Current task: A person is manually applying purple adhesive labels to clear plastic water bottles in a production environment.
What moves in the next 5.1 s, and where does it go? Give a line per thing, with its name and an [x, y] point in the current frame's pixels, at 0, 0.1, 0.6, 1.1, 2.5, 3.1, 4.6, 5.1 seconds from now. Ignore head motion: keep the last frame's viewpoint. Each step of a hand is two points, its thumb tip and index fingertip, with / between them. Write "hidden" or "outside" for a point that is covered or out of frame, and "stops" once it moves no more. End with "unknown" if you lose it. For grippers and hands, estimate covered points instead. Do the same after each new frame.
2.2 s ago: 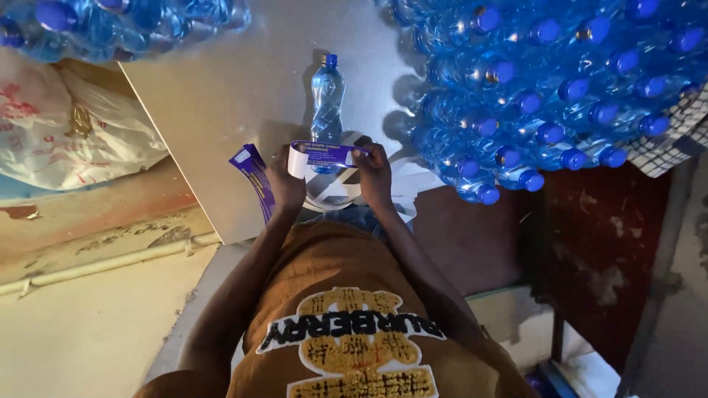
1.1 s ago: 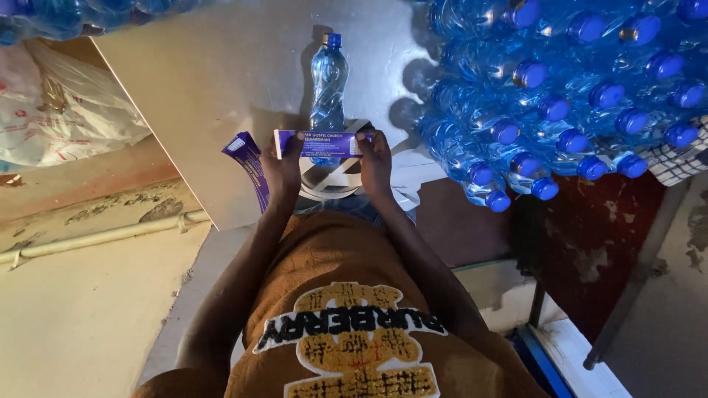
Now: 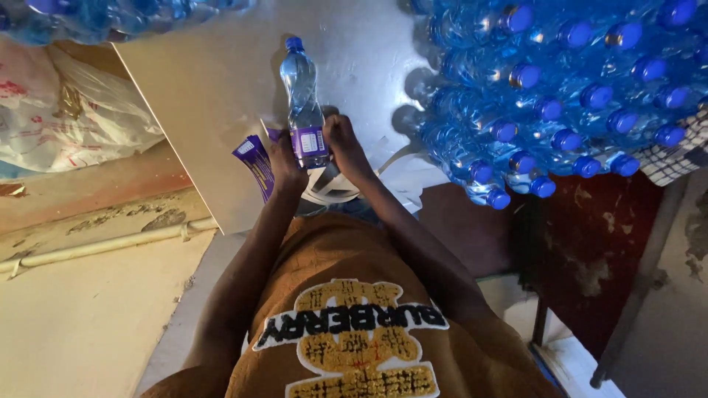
clear water bottle with blue cap: [303, 105] [304, 108] [303, 91] [321, 99] [246, 147] [100, 77] [88, 67] [88, 67]
purple adhesive label: [303, 142] [304, 142] [294, 130] [286, 176] hidden hidden hidden hidden
purple adhesive label: hidden hidden hidden hidden hidden [261, 176] [322, 162] [325, 175]
left hand: [305, 141]/[297, 129] [310, 147]/[295, 126] [280, 123]/[273, 127] [295, 176]/[271, 157] [263, 154]/[220, 123] [125, 71]/[69, 60] [310, 169]/[307, 154] [306, 193]/[310, 187]
right hand: [325, 119]/[325, 122] [310, 144]/[321, 124] [281, 74]/[296, 70] [375, 69]/[276, 61] [233, 182]/[227, 127] [255, 147]/[250, 107] [318, 176]/[317, 157] [308, 229]/[312, 198]

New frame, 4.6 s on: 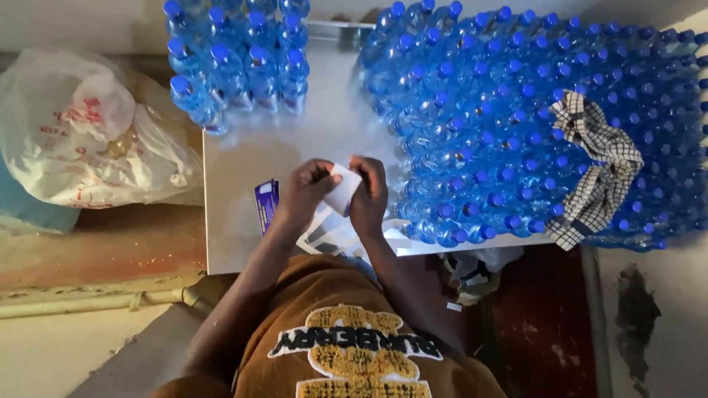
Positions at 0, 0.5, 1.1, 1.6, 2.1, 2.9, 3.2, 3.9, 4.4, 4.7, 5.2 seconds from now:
clear water bottle with blue cap: hidden hidden hidden hidden hidden [419, 228] [426, 225] [352, 186] [348, 178] stops
purple adhesive label: [342, 189] [350, 183] [322, 160] [363, 235] [388, 222] [613, 317] [625, 357] [337, 189] [325, 214] [325, 220] [327, 220]
white backing paper strip: hidden hidden hidden hidden [358, 254] [273, 225] stops
left hand: [341, 176]/[338, 171] [345, 174]/[346, 175] [304, 149]/[307, 146] [376, 203]/[379, 196] [385, 200]/[381, 196] [369, 230]/[366, 229] [414, 234]/[419, 202] [358, 213]/[340, 189] [334, 191]/[329, 190] [337, 192]/[332, 193] [335, 195]/[334, 195]
right hand: [350, 173]/[352, 163] [349, 186]/[352, 171] [403, 265]/[403, 263] [389, 227]/[383, 222] [398, 231]/[413, 206] [642, 361]/[623, 352] [575, 343]/[565, 341] [372, 199]/[377, 190] [355, 212]/[355, 214] [359, 214]/[356, 221] [361, 210]/[358, 221]

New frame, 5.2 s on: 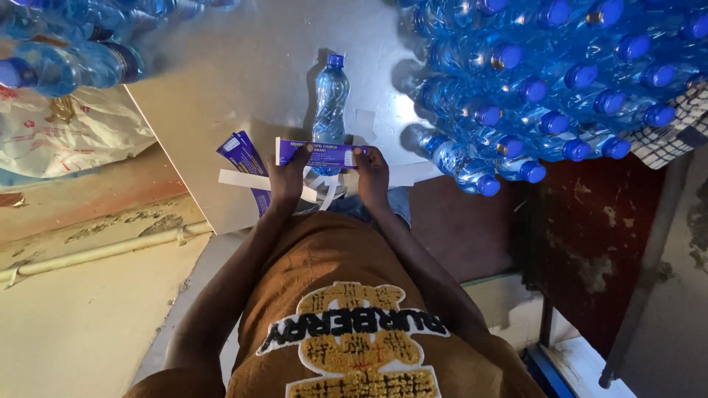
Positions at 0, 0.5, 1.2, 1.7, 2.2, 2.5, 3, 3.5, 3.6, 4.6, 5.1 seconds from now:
clear water bottle with blue cap: [330, 113] [330, 113] [294, 116] [290, 108] [309, 133] [343, 143] [270, 133] [134, 66] [133, 64] [131, 70] [131, 70]
purple adhesive label: [321, 155] [320, 153] [292, 151] [278, 146] [293, 173] [312, 203] [267, 174] hidden hidden hidden hidden
purple adhesive label: hidden hidden hidden hidden hidden hidden hidden [255, 170] [255, 170] [279, 195] [283, 188]
left hand: [315, 145]/[313, 143] [311, 139]/[311, 146] [301, 157]/[296, 146] [268, 136]/[260, 141] [322, 193]/[265, 149] [320, 213]/[285, 179] [232, 169]/[229, 161] [244, 151]/[218, 144] [246, 148]/[225, 142] [265, 182]/[250, 163] [266, 151]/[261, 136]
right hand: [356, 146]/[356, 158] [351, 143]/[350, 153] [304, 156]/[313, 139] [283, 76]/[277, 85] [393, 93]/[287, 61] [417, 98]/[312, 103] [266, 113]/[266, 79] [140, 87]/[133, 31] [131, 83]/[124, 24] [273, 177]/[276, 176] [261, 155]/[262, 156]

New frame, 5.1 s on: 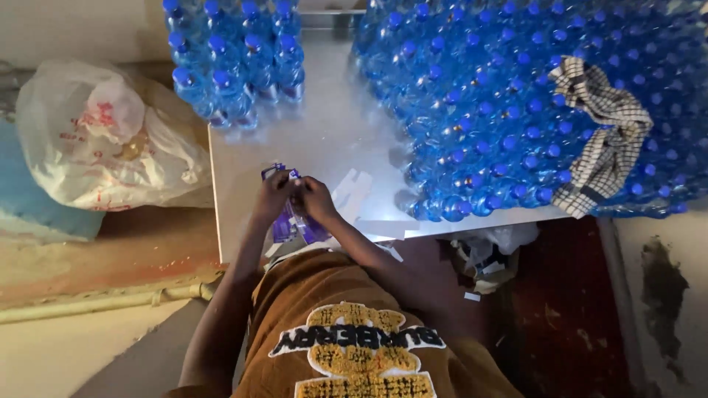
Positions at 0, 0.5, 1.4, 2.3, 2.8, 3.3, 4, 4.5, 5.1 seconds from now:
purple adhesive label: [303, 210] [300, 185] [404, 194] [458, 250] [457, 231] [390, 171] [430, 238] stops
left hand: [298, 178]/[295, 171] [297, 169]/[296, 160] [396, 172]/[396, 172] [450, 230]/[449, 231] [441, 215]/[444, 219] [356, 146]/[363, 146] [436, 235]/[434, 222] [441, 225]/[440, 220] [436, 208]/[436, 216]
right hand: [294, 180]/[292, 185] [309, 175]/[307, 182] [422, 191]/[413, 192] [484, 234]/[474, 241] [464, 250]/[473, 234] [442, 275]/[454, 269] [436, 238]/[430, 237] [442, 233]/[436, 234] [447, 241]/[442, 239]

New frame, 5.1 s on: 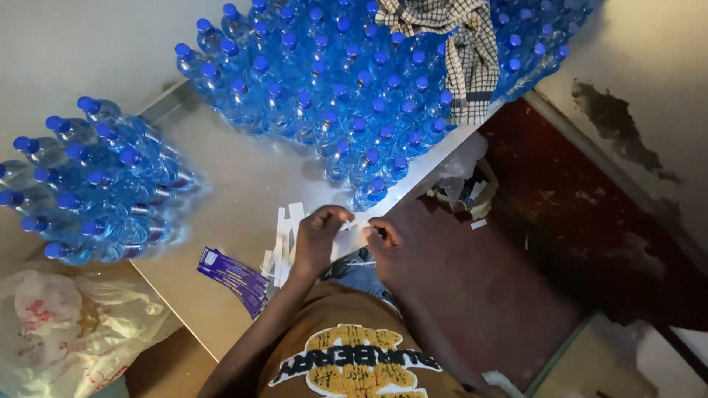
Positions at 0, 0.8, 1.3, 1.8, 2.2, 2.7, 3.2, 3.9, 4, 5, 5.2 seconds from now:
clear water bottle with blue cap: [368, 196] [363, 203] [304, 213] [299, 208] [299, 208] [299, 208] [299, 208] [282, 214] [281, 211] [274, 177] [285, 173]
purple adhesive label: [356, 230] [414, 200] [293, 212] [300, 236] [300, 236] [298, 235] [298, 239] [286, 241] [285, 239] [256, 212] [274, 212]
left hand: [342, 208]/[350, 214] [372, 214]/[355, 191] [320, 231]/[309, 219] [293, 231]/[288, 237] [292, 226]/[289, 232] [292, 219]/[289, 226] [288, 231]/[288, 240] [275, 249]/[275, 243] [274, 249]/[274, 243] [264, 205]/[245, 200] [283, 202]/[257, 193]
right hand: [374, 227]/[372, 227] [431, 229]/[425, 214] [321, 212]/[322, 203] [325, 228]/[328, 228] [331, 227]/[333, 235] [329, 225]/[334, 235] [318, 227]/[323, 235] [291, 213]/[293, 225] [290, 212]/[290, 224] [295, 149]/[251, 150] [314, 138]/[261, 141]

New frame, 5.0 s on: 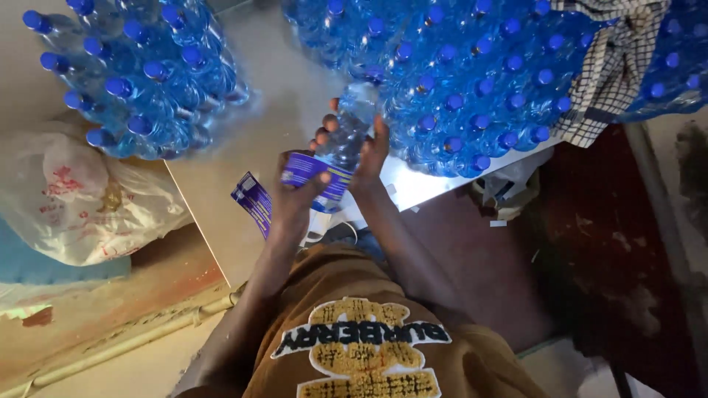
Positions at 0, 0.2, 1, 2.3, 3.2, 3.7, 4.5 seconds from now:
clear water bottle with blue cap: [346, 144] [362, 145] [325, 138] [197, 127] stops
purple adhesive label: [316, 177] [336, 184] [317, 188] hidden hidden hidden hidden
purple adhesive label: hidden hidden [241, 213] [245, 223] [262, 212] [275, 212] [289, 209]
left hand: [329, 174]/[308, 158] [352, 180]/[324, 157] [308, 175]/[297, 149] [227, 200]/[222, 184] [277, 173]/[284, 174] [275, 167]/[279, 166] [295, 174]/[300, 179]
right hand: [379, 118]/[331, 104] [407, 114]/[347, 98] [323, 139]/[324, 117] [256, 181]/[251, 180] [290, 174]/[290, 177] [297, 179]/[294, 180] [318, 174]/[315, 174]

